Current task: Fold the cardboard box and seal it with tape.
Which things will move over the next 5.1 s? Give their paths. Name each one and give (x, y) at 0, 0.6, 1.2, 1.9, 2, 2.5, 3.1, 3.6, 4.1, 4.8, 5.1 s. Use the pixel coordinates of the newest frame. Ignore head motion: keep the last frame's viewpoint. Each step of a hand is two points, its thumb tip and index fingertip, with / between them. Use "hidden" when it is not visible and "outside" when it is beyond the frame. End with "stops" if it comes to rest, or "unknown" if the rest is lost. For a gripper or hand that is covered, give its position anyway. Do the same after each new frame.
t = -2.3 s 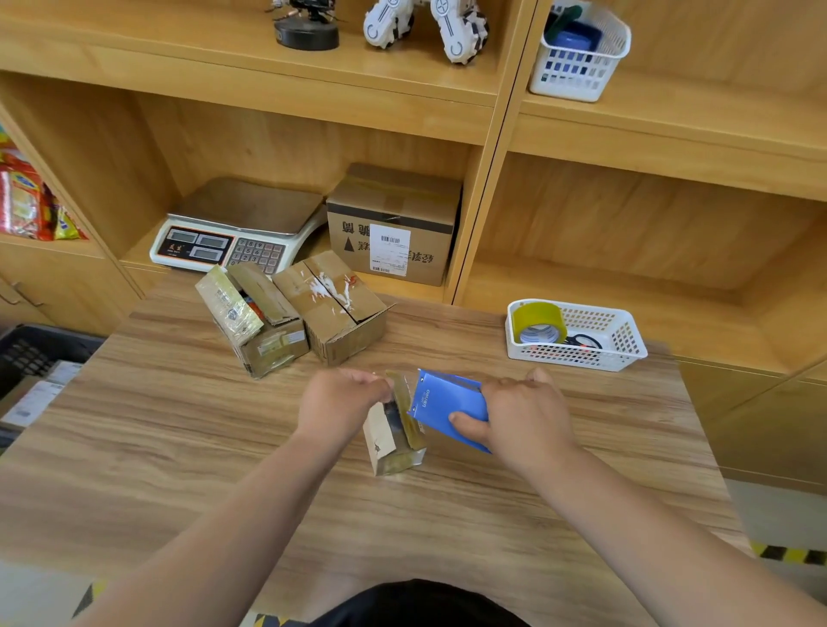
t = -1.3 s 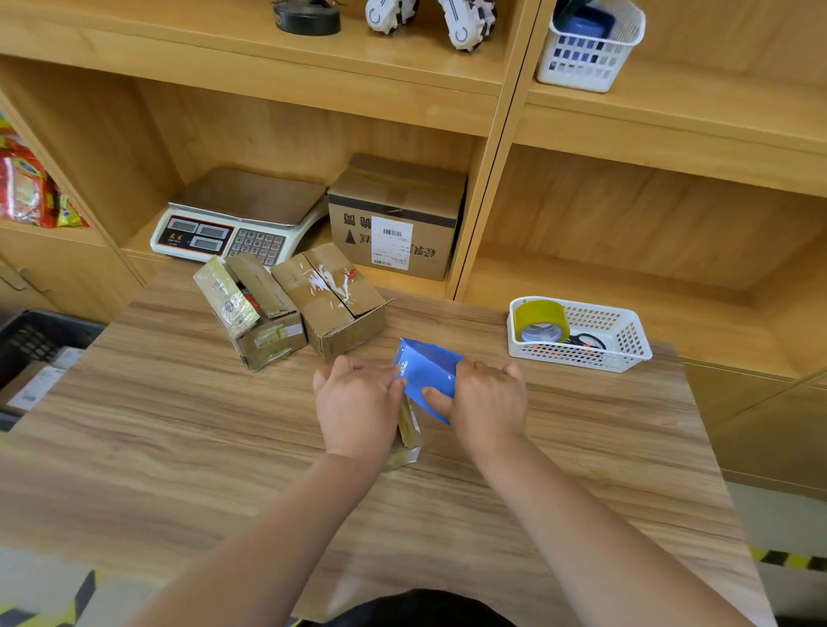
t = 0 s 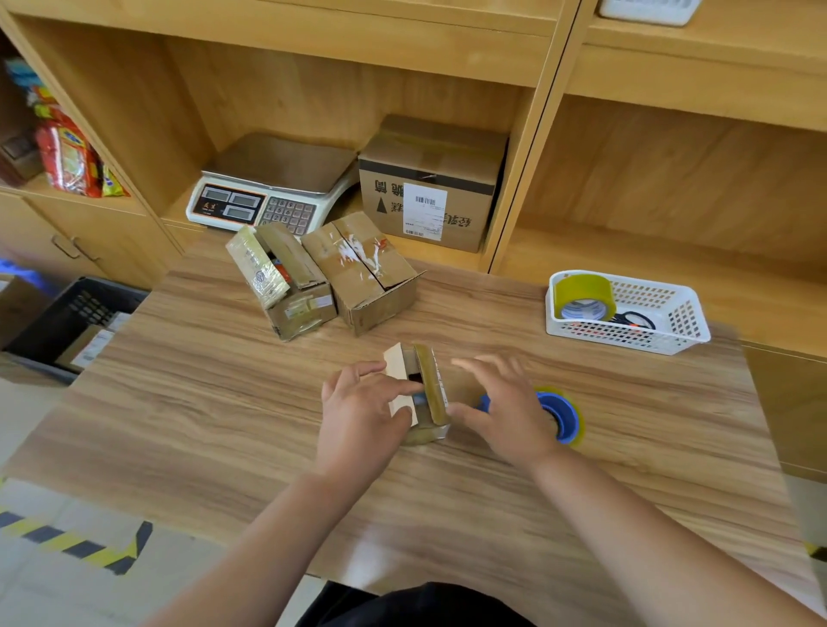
small cardboard box: (419, 393) (407, 392) (418, 403) (418, 409) (419, 410) (410, 409) stops
left hand: (405, 407)/(421, 387) (391, 413)/(423, 375) (398, 389)/(441, 372) (391, 443)/(411, 407) (384, 435)/(411, 402) (430, 406)/(424, 414) (403, 404)/(401, 412) (399, 410)/(395, 424) (398, 415)/(383, 431) stops
right hand: (443, 402)/(448, 358) (431, 389)/(437, 401) (470, 398)/(468, 403) (463, 410)/(452, 407) (459, 410)/(446, 406) (451, 410)/(442, 412) (450, 415)/(443, 398) (431, 420)/(435, 432) (430, 435)/(425, 456) (428, 428)/(425, 442) (426, 436)/(428, 449)

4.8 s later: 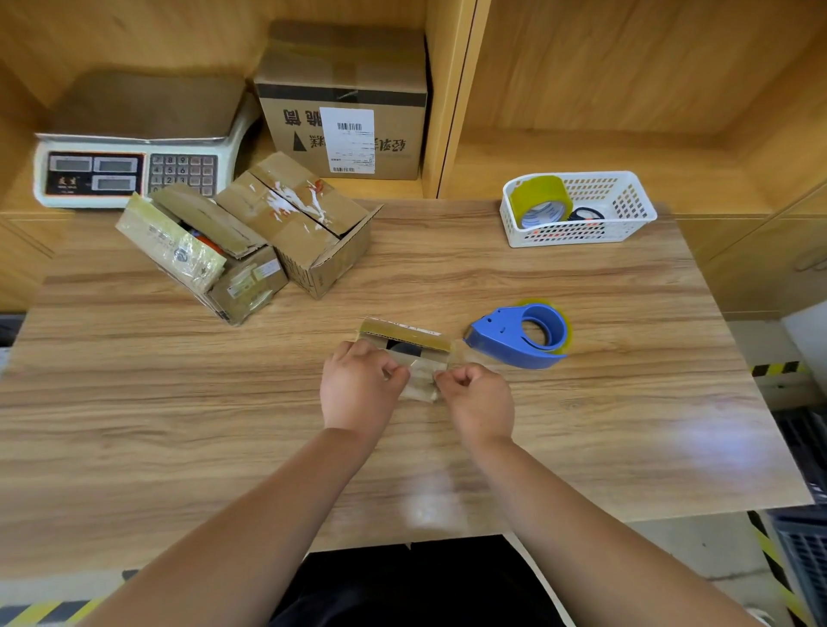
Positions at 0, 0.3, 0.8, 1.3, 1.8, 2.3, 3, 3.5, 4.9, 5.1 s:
left hand: (405, 365)/(397, 380) (405, 370)/(396, 382) (408, 367)/(395, 380) (406, 369)/(393, 381) (405, 367)/(392, 379) (403, 367)/(393, 382) (365, 412)/(403, 375) (412, 380)/(408, 379) (412, 382)/(428, 375) (408, 372)/(423, 372)
right hand: (438, 369)/(439, 384) (436, 378)/(442, 389) (440, 378)/(447, 392) (438, 374)/(443, 387) (436, 372)/(443, 385) (438, 374)/(445, 386) (437, 380)/(434, 371) (439, 375)/(442, 382) (436, 388)/(442, 377) (437, 388)/(442, 377)

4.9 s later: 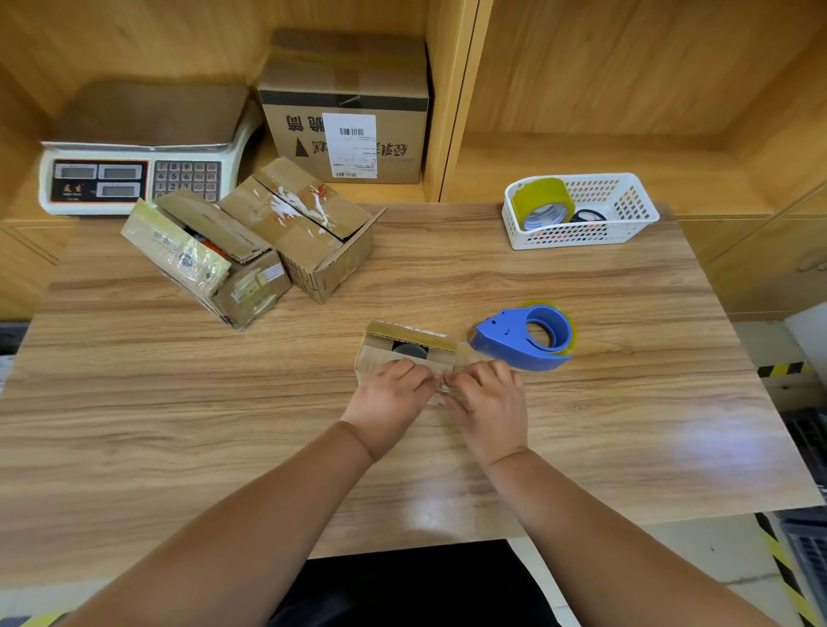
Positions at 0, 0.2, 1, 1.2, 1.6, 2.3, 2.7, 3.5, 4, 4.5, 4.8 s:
small cardboard box: (408, 359) (409, 359) (407, 359) (406, 360) (407, 359) (408, 360) (416, 365) (419, 356) (448, 352) (425, 361) (425, 361)
blue tape dispenser: (523, 336) (523, 336) (523, 336) (523, 336) (523, 336) (523, 336) (523, 336) (522, 335) (546, 309) (556, 298) (546, 323)
left hand: (418, 384)/(433, 378) (414, 375)/(429, 375) (399, 389)/(426, 379) (406, 385)/(419, 387) (412, 393)/(420, 386) (401, 380)/(407, 376) (397, 396)/(400, 331) (422, 384)/(405, 352) (472, 317)/(455, 277) (522, 311)/(526, 283) (482, 312)/(494, 306)
right hand: (442, 390)/(448, 379) (443, 391)/(447, 380) (460, 384)/(449, 372) (438, 397)/(437, 375) (438, 385)/(438, 383) (440, 386)/(445, 393) (452, 387)/(454, 388) (538, 387)/(543, 344) (570, 335)/(567, 318) (579, 324)/(576, 299) (586, 331)/(558, 306)

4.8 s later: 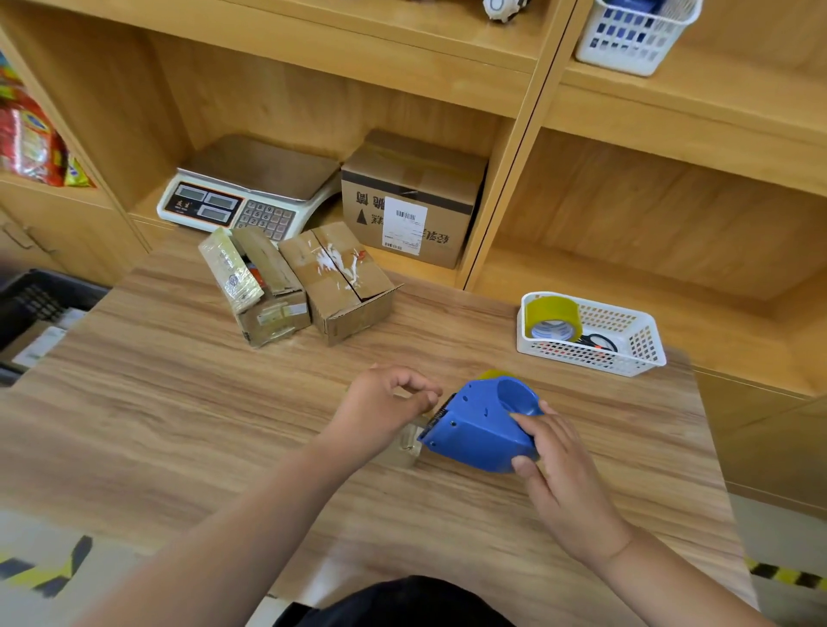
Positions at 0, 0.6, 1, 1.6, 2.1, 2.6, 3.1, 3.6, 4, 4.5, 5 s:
blue tape dispenser: (483, 424) (437, 459) (421, 414) (387, 388) (384, 390) (404, 392) (436, 378) (448, 407) (442, 412) (434, 412) (432, 411)
left hand: (432, 396)/(439, 393) (376, 433)/(384, 438) (325, 380)/(326, 386) (290, 362)/(287, 366) (300, 378)/(297, 385) (320, 381)/(317, 387) (330, 371)/(330, 376) (357, 379)/(354, 385) (357, 391)/(354, 394) (357, 387)/(353, 394) (364, 404)/(366, 408)
right hand: (513, 442)/(503, 413) (452, 501)/(449, 422) (432, 461)/(432, 397) (401, 422)/(397, 374) (396, 421)/(394, 372) (416, 423)/(412, 377) (451, 419)/(436, 367) (458, 438)/(455, 390) (452, 437)/(455, 395) (445, 431)/(448, 387) (442, 430)/(448, 389)

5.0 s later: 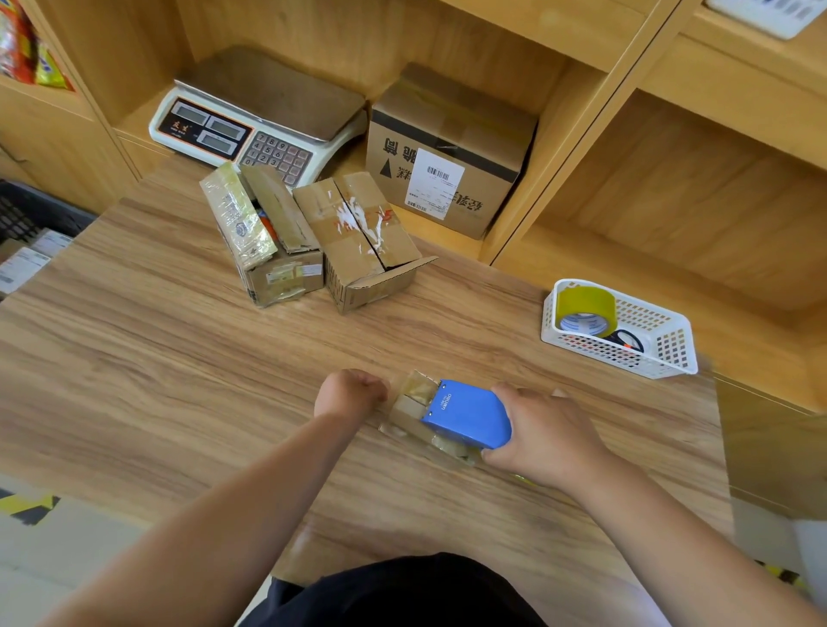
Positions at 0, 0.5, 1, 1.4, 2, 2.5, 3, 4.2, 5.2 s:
small cardboard box: (426, 420) (426, 420) (431, 421) (431, 422) (426, 430) (417, 423) (421, 426) (415, 419) (442, 447)
blue tape dispenser: (469, 415) (465, 415) (464, 415) (463, 415) (464, 420) (511, 440) (541, 464) (505, 460) (498, 443)
left hand: (383, 388)/(386, 394) (393, 390)/(396, 398) (389, 394)/(408, 382) (410, 442)/(416, 358) (396, 440)/(417, 372) (387, 444)/(408, 374) (388, 443)/(410, 372) (462, 469)/(478, 388) (424, 472)/(442, 383)
right hand: (477, 435)/(485, 389) (480, 436)/(487, 400) (481, 437)/(486, 397) (482, 435)/(488, 400) (464, 443)/(455, 369) (516, 463)/(499, 390) (541, 489)/(537, 417) (506, 479)/(495, 414) (505, 465)/(489, 388)

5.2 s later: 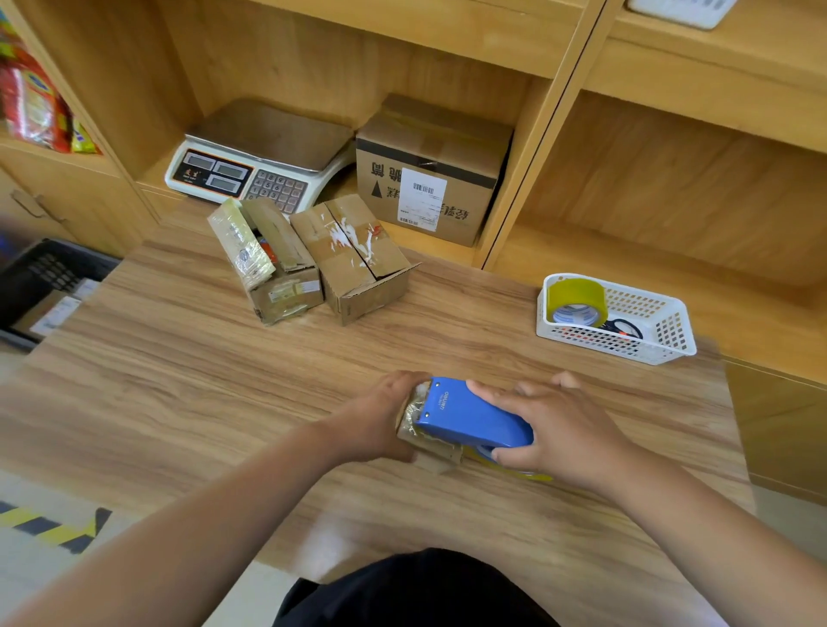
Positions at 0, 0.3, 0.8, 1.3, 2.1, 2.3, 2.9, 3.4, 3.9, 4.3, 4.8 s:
small cardboard box: (425, 429) (424, 430) (422, 425) (431, 427) (433, 430) (439, 432) (446, 433) (410, 447) (411, 450) (413, 448) (419, 448)
blue tape dispenser: (474, 419) (473, 420) (506, 430) (571, 464) (520, 460) (515, 459) (516, 443) (453, 435) (437, 431) (465, 445) (567, 487)
left hand: (415, 458)/(428, 375) (416, 450)/(429, 370) (410, 450)/(425, 374) (410, 454)/(426, 380) (415, 452)/(432, 372) (423, 453)/(443, 369) (436, 449)/(451, 375) (382, 469)/(398, 388) (391, 461)/(404, 383) (395, 465)/(412, 390) (395, 467)/(414, 392)
right hand: (482, 439)/(462, 369) (479, 442)/(460, 370) (513, 455)/(498, 386) (574, 491)/(569, 420) (526, 481)/(509, 413) (521, 478)/(505, 411) (525, 468)/(515, 392) (461, 455)/(443, 385) (444, 450)/(425, 379) (476, 471)/(452, 398) (573, 512)/(558, 440)

